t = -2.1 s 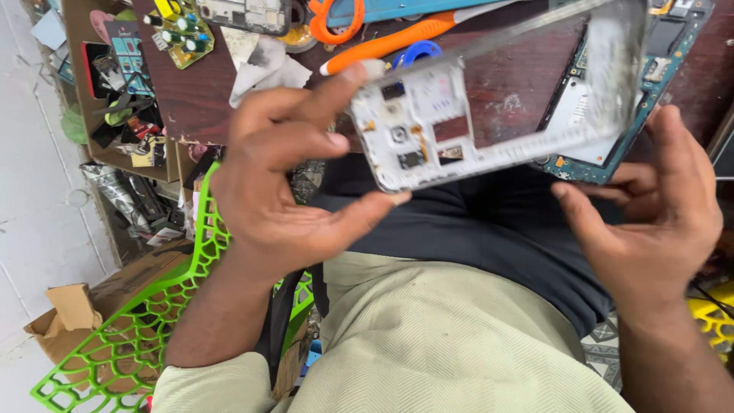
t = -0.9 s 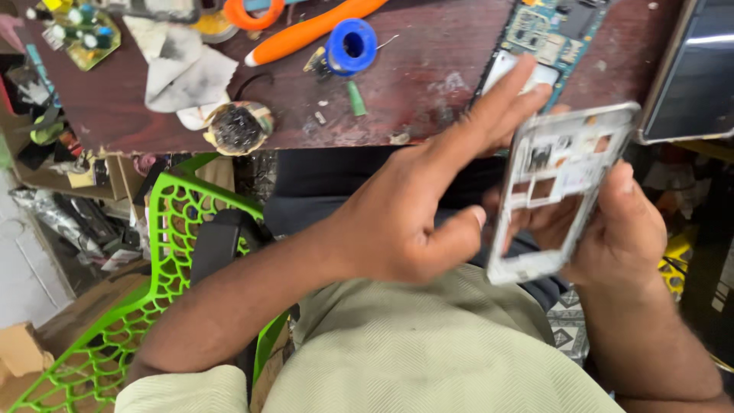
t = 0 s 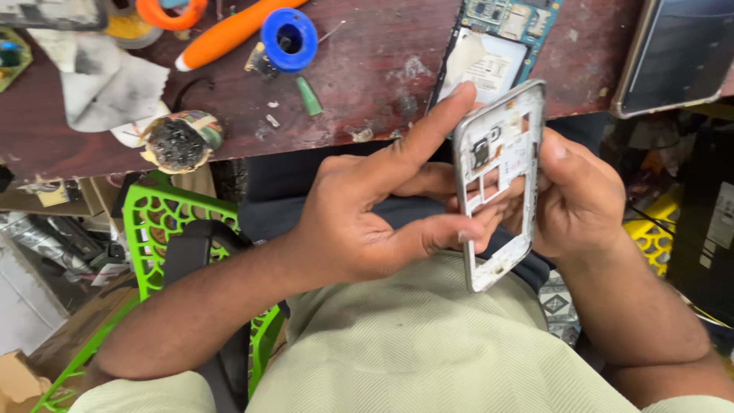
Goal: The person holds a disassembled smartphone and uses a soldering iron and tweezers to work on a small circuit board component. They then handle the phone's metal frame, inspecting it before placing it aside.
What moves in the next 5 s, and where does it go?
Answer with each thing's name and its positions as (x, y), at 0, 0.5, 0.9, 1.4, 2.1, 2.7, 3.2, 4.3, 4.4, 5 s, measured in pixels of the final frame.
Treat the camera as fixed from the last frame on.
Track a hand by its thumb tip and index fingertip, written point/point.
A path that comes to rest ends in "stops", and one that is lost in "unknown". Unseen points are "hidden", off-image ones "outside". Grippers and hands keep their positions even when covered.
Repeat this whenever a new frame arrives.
silver phone midframe: (501, 186) (505, 182) (500, 203) (520, 225) (506, 232) (504, 228) (498, 225) (484, 231) stops
left hand: (471, 231)/(453, 99) (458, 204)/(435, 82) (450, 195)/(441, 76) (453, 216)/(443, 86) (459, 283)/(436, 136) (460, 263)/(446, 132) (460, 261)/(442, 128) (468, 290)/(450, 142) (473, 291)/(450, 143) (467, 283)/(450, 133)
right hand: (567, 146)/(491, 152) (582, 157)/(489, 140) (576, 162)/(479, 161) (581, 162)/(470, 228) (571, 180)/(482, 205) (584, 201)/(479, 203) (574, 196)/(473, 207) (523, 177)/(471, 220) (524, 178)/(471, 216) (530, 180)/(470, 214)

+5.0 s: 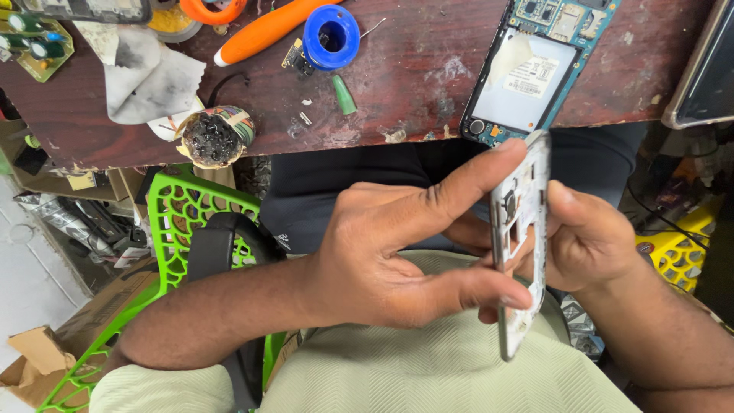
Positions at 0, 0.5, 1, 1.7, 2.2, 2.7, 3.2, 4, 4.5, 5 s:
silver phone midframe: (522, 241) (544, 221) (550, 223) (556, 254) (560, 238) (555, 223) (521, 269) (507, 224) (516, 218) (510, 196)
left hand: (507, 303)/(499, 146) (479, 226)/(477, 108) (469, 229)/(479, 113) (484, 239)/(506, 135) (501, 243)/(495, 118) (500, 244)/(483, 110) (461, 248)/(499, 143) (475, 246)/(470, 152) (466, 220)/(477, 155) (468, 198)/(470, 133)
right hand: (569, 191)/(503, 224) (629, 200)/(504, 190) (640, 215)/(524, 182) (648, 291)/(520, 161) (658, 214)/(524, 197) (647, 181)/(519, 195) (595, 279)/(484, 162) (597, 169)/(457, 186) (617, 213)/(480, 168) outside

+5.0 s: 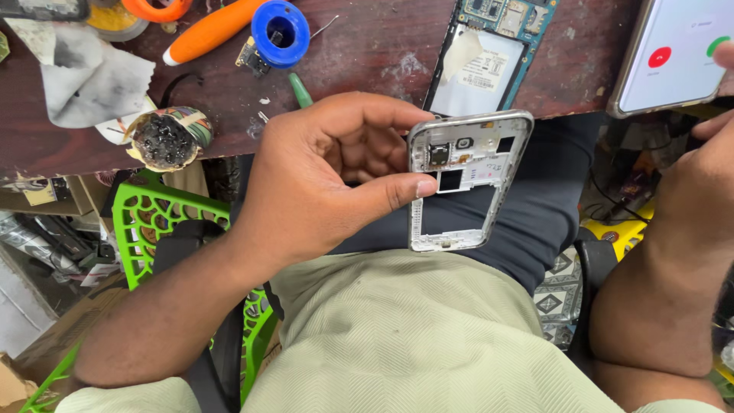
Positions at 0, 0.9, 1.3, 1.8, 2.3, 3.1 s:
silver phone midframe: (467, 184) (482, 211) (651, 181) (689, 169) (722, 155) (726, 162)
small off-white sticker piece: (461, 52) (461, 52) (461, 52) (478, 44) (428, 79) (404, 80)
left hand: (426, 187)/(426, 123) (433, 197)/(434, 136) (447, 152)/(421, 108) (484, 51)/(459, 60) (440, 64)/(403, 70) (463, 137)/(466, 149)
right hand: (727, 137)/(715, 91) (556, 211)/(420, 194) outside/(588, 120) outside/(623, 120) outside/(712, 91) outside/(661, 111)

